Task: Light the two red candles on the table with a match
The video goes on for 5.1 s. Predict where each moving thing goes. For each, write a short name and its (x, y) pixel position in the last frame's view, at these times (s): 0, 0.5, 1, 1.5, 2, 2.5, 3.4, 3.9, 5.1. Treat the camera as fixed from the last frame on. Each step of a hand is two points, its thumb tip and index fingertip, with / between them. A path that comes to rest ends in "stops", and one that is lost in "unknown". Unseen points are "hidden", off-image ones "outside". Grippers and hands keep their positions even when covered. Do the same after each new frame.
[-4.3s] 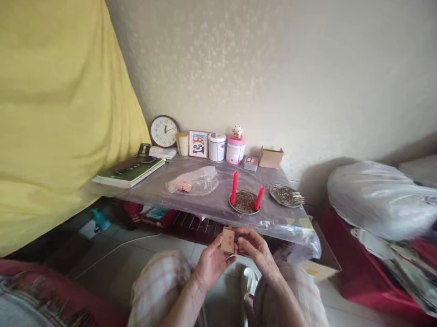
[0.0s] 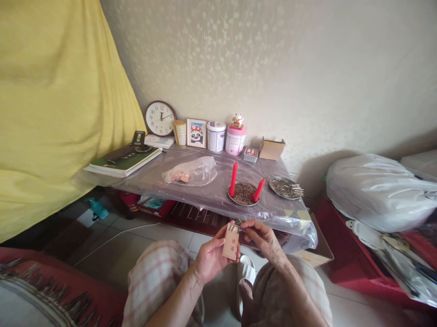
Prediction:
small tan matchbox: (231, 243) (231, 245) (230, 240) (227, 234) stops
wooden matchstick: (244, 228) (245, 228) (239, 222) (240, 213) (239, 213) (238, 214) (238, 213) (238, 213) (235, 218)
left hand: (226, 238)/(234, 222) (226, 239)/(234, 222) (225, 236)/(233, 221) (222, 230)/(226, 218) (221, 229)/(227, 217) (221, 231)/(227, 219) (221, 231)/(227, 219) (221, 232)/(227, 219) (222, 231)/(226, 224)
right hand: (245, 228)/(243, 228) (245, 228)/(242, 228) (245, 227)/(240, 227) (234, 238)/(233, 218) (230, 246)/(231, 218) (229, 250)/(231, 218) (230, 247)/(230, 219) (230, 247)/(230, 220) (230, 247)/(229, 226)

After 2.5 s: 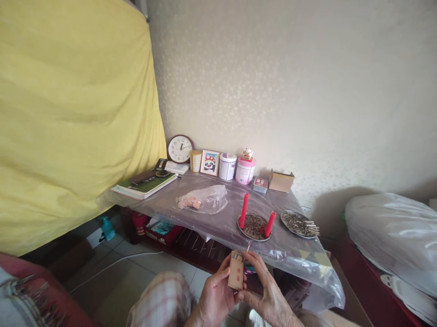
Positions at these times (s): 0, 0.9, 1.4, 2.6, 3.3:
left hand: (231, 267)/(236, 254) (230, 268)/(236, 254) (230, 268)/(237, 254) (231, 267)/(235, 260) (236, 275)/(237, 255)
right hand: (238, 293)/(240, 254) (239, 290)/(240, 254) (240, 290)/(240, 255) (239, 289)/(238, 263) (243, 280)/(243, 263)

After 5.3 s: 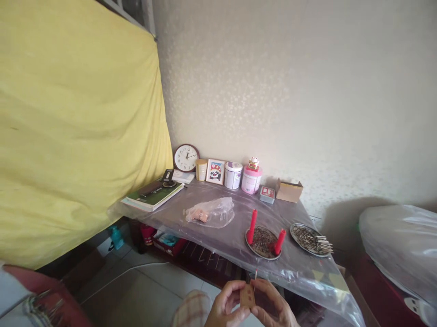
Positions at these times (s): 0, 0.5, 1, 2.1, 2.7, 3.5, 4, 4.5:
small tan matchbox: (247, 297) (234, 283) (222, 270) (260, 269) (259, 265) (255, 257) stops
wooden matchstick: (256, 275) (243, 261) (232, 249) (285, 263) (272, 268) (283, 262) (273, 250) (265, 258)

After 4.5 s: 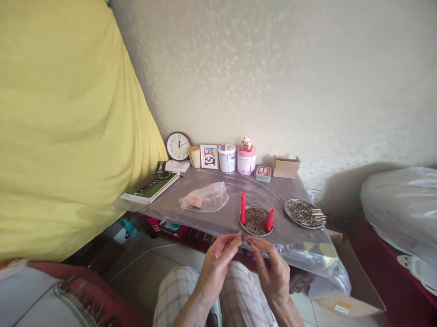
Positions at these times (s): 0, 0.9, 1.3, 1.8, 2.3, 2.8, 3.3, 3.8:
small tan matchbox: (236, 241) (235, 236) (232, 239) (220, 247) (205, 260) (194, 263) stops
wooden matchstick: (248, 241) (242, 232) (254, 227) (258, 226) (262, 222) (263, 220) (258, 215) (255, 209)
left hand: (237, 245)/(238, 237) (233, 239)/(235, 234) (231, 240)/(232, 236) (216, 247)/(219, 244) (194, 258)/(204, 253) (184, 263)/(194, 257) (185, 267)/(195, 260) (185, 268)/(195, 259)
right hand: (254, 248)/(251, 244) (253, 239)/(246, 241) (262, 233)/(259, 231) (264, 229)/(261, 229) (269, 224)/(266, 226) (271, 222)/(269, 223) (266, 221)/(267, 222) (261, 215)/(262, 216)

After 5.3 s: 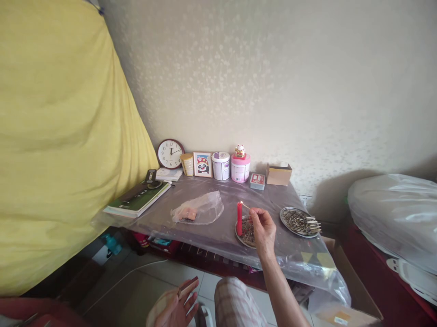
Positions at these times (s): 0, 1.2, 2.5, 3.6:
wooden matchstick: (247, 207) (246, 206) (248, 205) (279, 222)
right hand: (251, 209)/(251, 212) (250, 208)/(251, 211) (253, 208)/(253, 210) (285, 225)/(283, 230)

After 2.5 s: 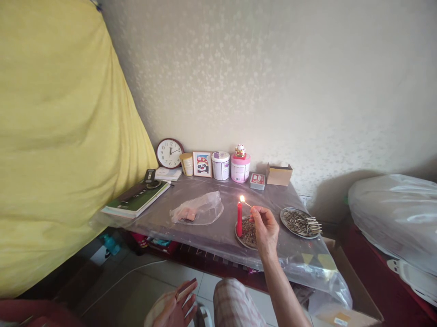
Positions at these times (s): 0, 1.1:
wooden matchstick: (248, 205) (280, 223)
right hand: (253, 209)/(253, 211) (286, 226)/(284, 231)

